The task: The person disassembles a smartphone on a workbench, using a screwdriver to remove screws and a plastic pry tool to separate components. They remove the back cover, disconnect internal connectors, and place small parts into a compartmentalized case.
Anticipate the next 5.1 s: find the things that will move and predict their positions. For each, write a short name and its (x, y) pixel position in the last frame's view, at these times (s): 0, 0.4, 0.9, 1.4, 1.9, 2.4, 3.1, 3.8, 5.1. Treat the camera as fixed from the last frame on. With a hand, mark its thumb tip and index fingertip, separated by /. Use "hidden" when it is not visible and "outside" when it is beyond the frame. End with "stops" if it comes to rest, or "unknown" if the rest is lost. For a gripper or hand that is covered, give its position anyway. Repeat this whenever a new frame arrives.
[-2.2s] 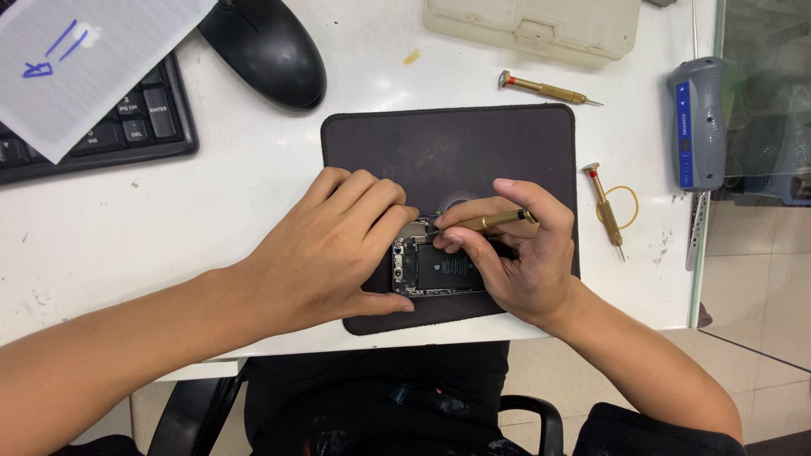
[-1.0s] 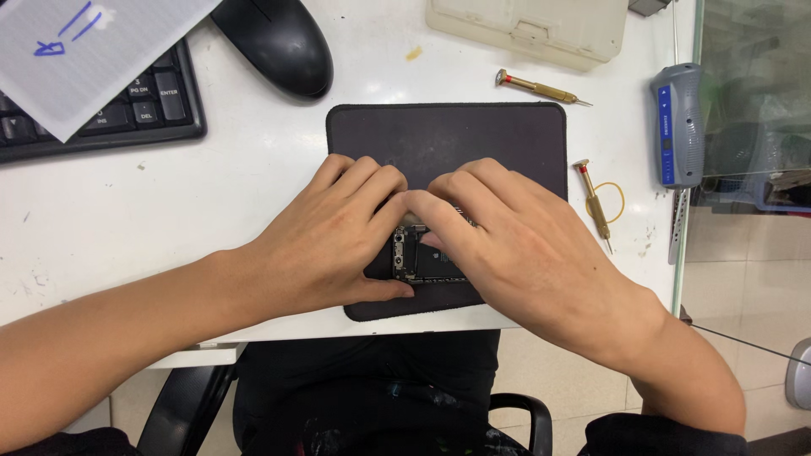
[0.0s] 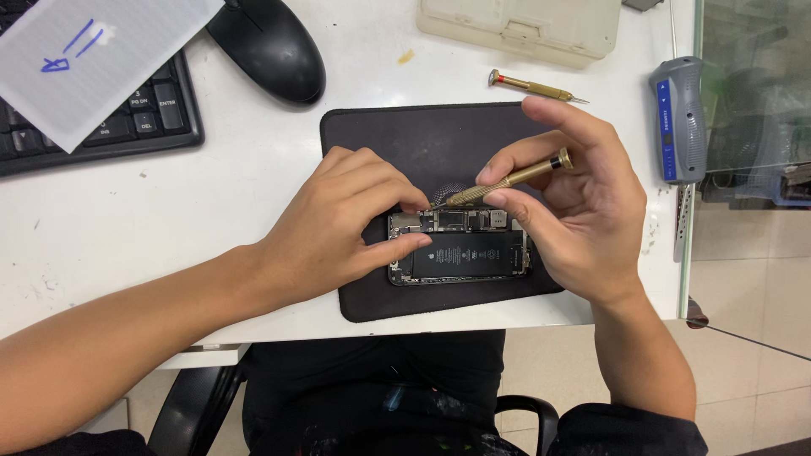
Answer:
gold screwdriver with black cap: (504, 180) (528, 180) (444, 211) (416, 224) hidden hidden (493, 167) (561, 165) (425, 244)
left hand: (425, 248)/(421, 215) (418, 213)/(409, 207) (401, 209)/(387, 205) (401, 208)/(387, 206) (395, 211)/(382, 207) (395, 203)/(380, 203) (405, 215)/(399, 209) (407, 209)/(400, 203) (405, 213)/(399, 201)
right hand: (490, 187)/(526, 107) (505, 188)/(567, 121) (426, 222)/(454, 174) (406, 229)/(420, 195) (408, 254)/(388, 236) (416, 236)/(370, 183) (479, 180)/(507, 106) (521, 188)/(529, 125) (441, 229)/(425, 207)

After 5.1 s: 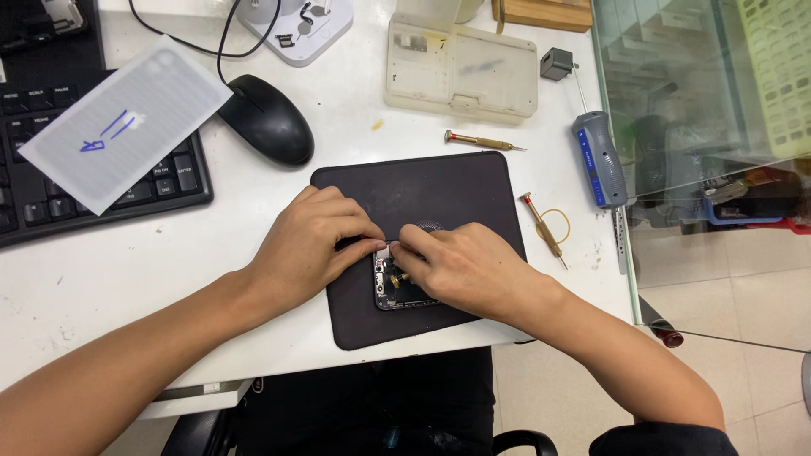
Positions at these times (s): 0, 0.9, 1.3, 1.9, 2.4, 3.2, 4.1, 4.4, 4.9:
gold screwdriver with black cap: (400, 277) (526, 113) (603, 28) (491, 83) (520, 76) (540, 68) (551, 44) (495, 42) (503, 54)
long thin metal bracket: (480, 66) (480, 66) (480, 66) (466, 70) (456, 66) stops
left hand: (381, 252)/(376, 243) (403, 183)/(397, 173) (419, 126)/(421, 110) (397, 133)/(410, 120) (398, 131)/(407, 119) (396, 130)/(405, 119) (397, 132)/(404, 119) (399, 136)/(407, 123) (406, 134)/(407, 121)
right hand: (413, 263)/(397, 246) (526, 119)/(515, 78) (590, 23)/outside (491, 92)/(486, 69) (512, 79)/(500, 52) (512, 72)/(523, 63) (516, 53)/(518, 64) (469, 52)/(477, 60) (474, 50)/(481, 66)

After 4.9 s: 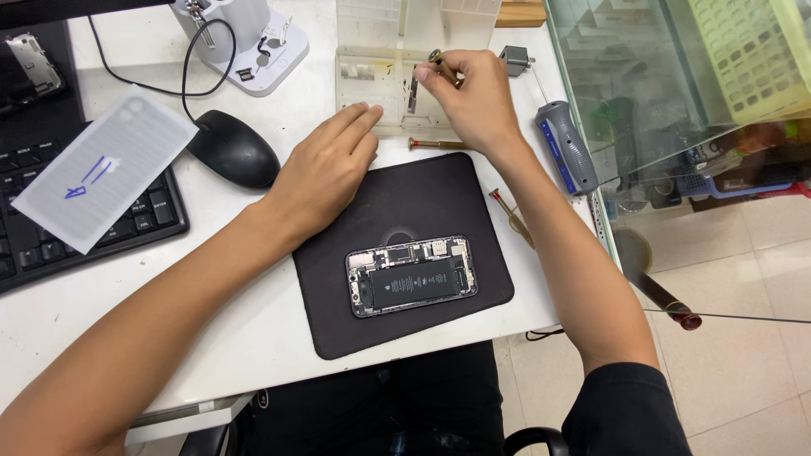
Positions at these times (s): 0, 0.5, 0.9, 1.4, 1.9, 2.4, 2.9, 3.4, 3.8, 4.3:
gold screwdriver with black cap: (446, 70) (409, 277) (385, 283) (371, 289) (372, 282) (365, 285) (378, 283) (372, 283) (366, 292) (396, 277)
left hand: (365, 151)/(365, 140) (355, 208)/(346, 199) (346, 239)/(337, 233) stops
right hand: (418, 70)/(429, 83) (396, 266)/(392, 250) (375, 266)/(363, 255) (380, 262)/(360, 249) (364, 272)/(359, 257) (371, 270)/(366, 256) (369, 265)/(369, 255) (362, 271)/(367, 257) (374, 270)/(372, 256) (396, 246)/(394, 236)

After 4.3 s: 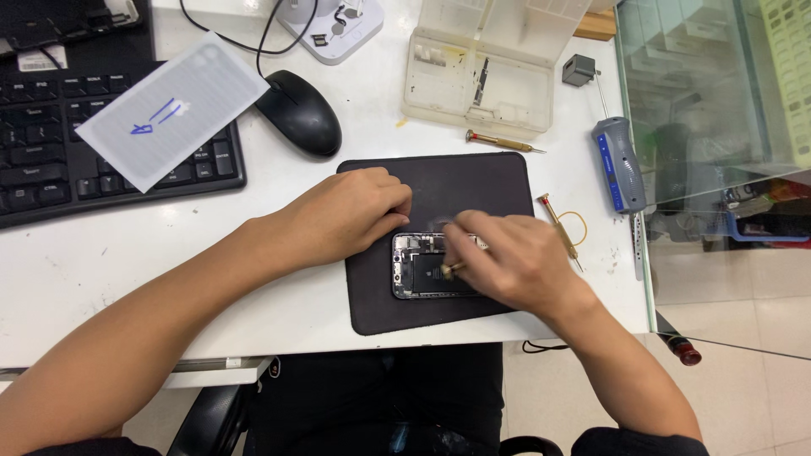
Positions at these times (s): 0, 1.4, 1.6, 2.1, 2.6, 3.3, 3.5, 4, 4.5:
gold screwdriver with black cap: (454, 267) (622, 82) (623, 82) (620, 86) (619, 92) (616, 98) (607, 130) (453, 251) (440, 247)
small metal cover plate: (407, 242) hidden hidden hidden (523, 80) (524, 89) stops
left hand: (403, 224)/(393, 217) (523, 62)/(514, 60) (525, 67)/(519, 63) (525, 61)/(521, 60) (523, 69)/(516, 71) (516, 84)/(521, 83) (453, 188)/(457, 157) (392, 320)/(393, 236) (389, 316)/(388, 237)
right hand: (456, 237)/(458, 226) (610, 67)/(612, 58) (614, 65)/(618, 59) (610, 70)/(615, 64) (611, 80)/(613, 70) (607, 94)/(606, 86) (582, 109)/(585, 106) (441, 258)/(436, 244) (433, 255)/(429, 241)

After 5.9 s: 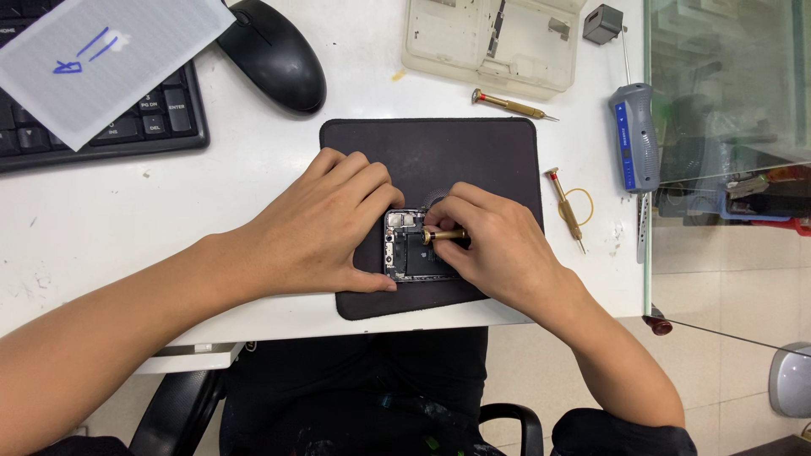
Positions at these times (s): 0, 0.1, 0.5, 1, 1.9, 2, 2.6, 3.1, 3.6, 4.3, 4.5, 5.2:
gold screwdriver with black cap: (446, 234) (448, 233) (444, 230) (513, 211) (476, 181) (471, 184) (468, 176) (471, 188) (437, 190) (424, 152) (422, 155) (432, 172)
right hand: (439, 242)/(436, 224) (439, 241)/(436, 224) (440, 240)/(438, 224) (490, 206)/(475, 206) (448, 194)/(487, 130) (446, 197)/(482, 140) (449, 185)/(475, 149) (447, 197)/(478, 148) (414, 200)/(437, 150) (409, 165)/(413, 111) (409, 162)/(412, 110) (414, 181)/(426, 126)

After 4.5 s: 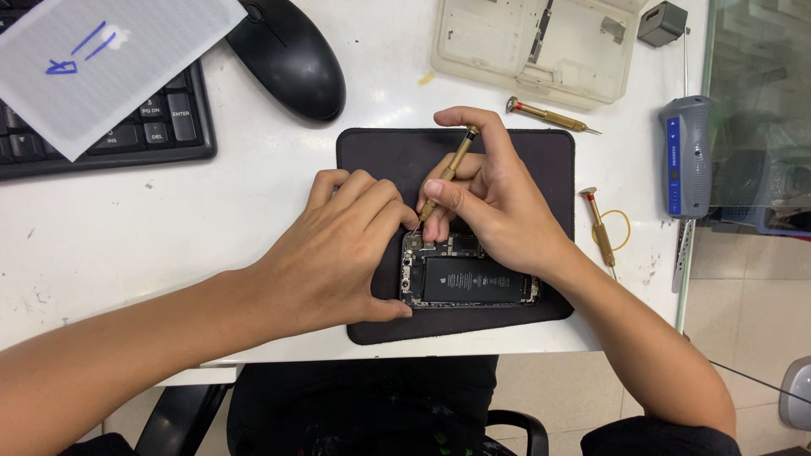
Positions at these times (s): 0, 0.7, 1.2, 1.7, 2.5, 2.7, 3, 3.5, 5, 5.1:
gold screwdriver with black cap: (447, 174) (459, 197) (455, 185) (451, 179) (455, 180) (453, 176) (479, 168) (463, 273) (445, 302) (448, 304)
right hand: (433, 181)/(440, 121) (438, 204)/(456, 147) (434, 193)/(447, 130) (437, 186)/(440, 126) (439, 189)/(450, 130) (436, 183)/(444, 125) (467, 174)/(484, 97) (454, 267)/(456, 242) (473, 266)/(461, 252) (474, 266)/(463, 254)

